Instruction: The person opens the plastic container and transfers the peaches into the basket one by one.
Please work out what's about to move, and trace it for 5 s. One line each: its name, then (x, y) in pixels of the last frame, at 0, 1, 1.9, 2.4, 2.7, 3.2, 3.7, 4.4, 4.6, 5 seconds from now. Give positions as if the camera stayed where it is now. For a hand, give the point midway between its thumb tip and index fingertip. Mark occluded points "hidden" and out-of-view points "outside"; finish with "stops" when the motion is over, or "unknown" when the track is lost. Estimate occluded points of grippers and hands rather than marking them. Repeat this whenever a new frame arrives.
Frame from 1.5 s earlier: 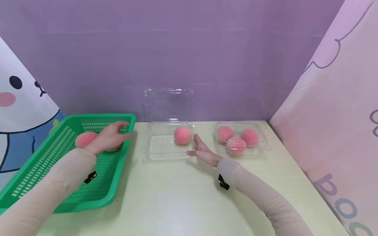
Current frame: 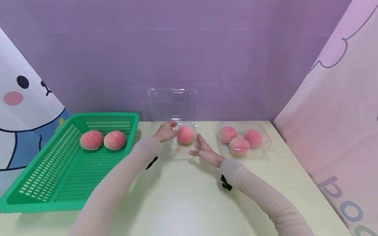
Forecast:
pink peach: (185, 135) (186, 136) (187, 136) (186, 135) (185, 134) (185, 131) (182, 129) (172, 127) (168, 127) (153, 126)

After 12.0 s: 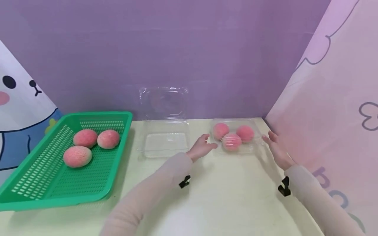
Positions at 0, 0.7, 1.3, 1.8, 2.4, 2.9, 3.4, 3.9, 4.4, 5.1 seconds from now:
clear plastic clamshell container: (236, 135) (232, 135) (222, 136) stops
pink peach: (221, 131) (218, 131) (209, 133) stops
clear plastic clamshell container: (165, 129) (165, 129) (165, 129) (165, 129) (165, 131) (164, 137) (164, 143) stops
right hand: (266, 133) (257, 132) (247, 134) (244, 136) (241, 141) (241, 141) stops

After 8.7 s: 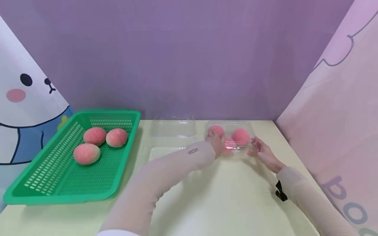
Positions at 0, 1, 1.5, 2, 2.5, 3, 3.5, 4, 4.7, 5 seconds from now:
left hand: (218, 140) (249, 143) (254, 144) (255, 144) (255, 146) (253, 145) (251, 144) (218, 136) (213, 125) (212, 112)

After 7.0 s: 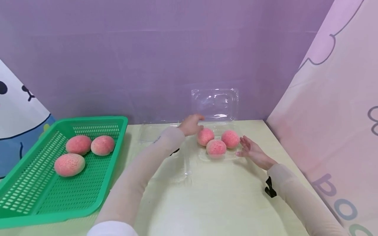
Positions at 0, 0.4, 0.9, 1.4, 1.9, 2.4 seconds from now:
left hand: (204, 123) (207, 134) (209, 135) stops

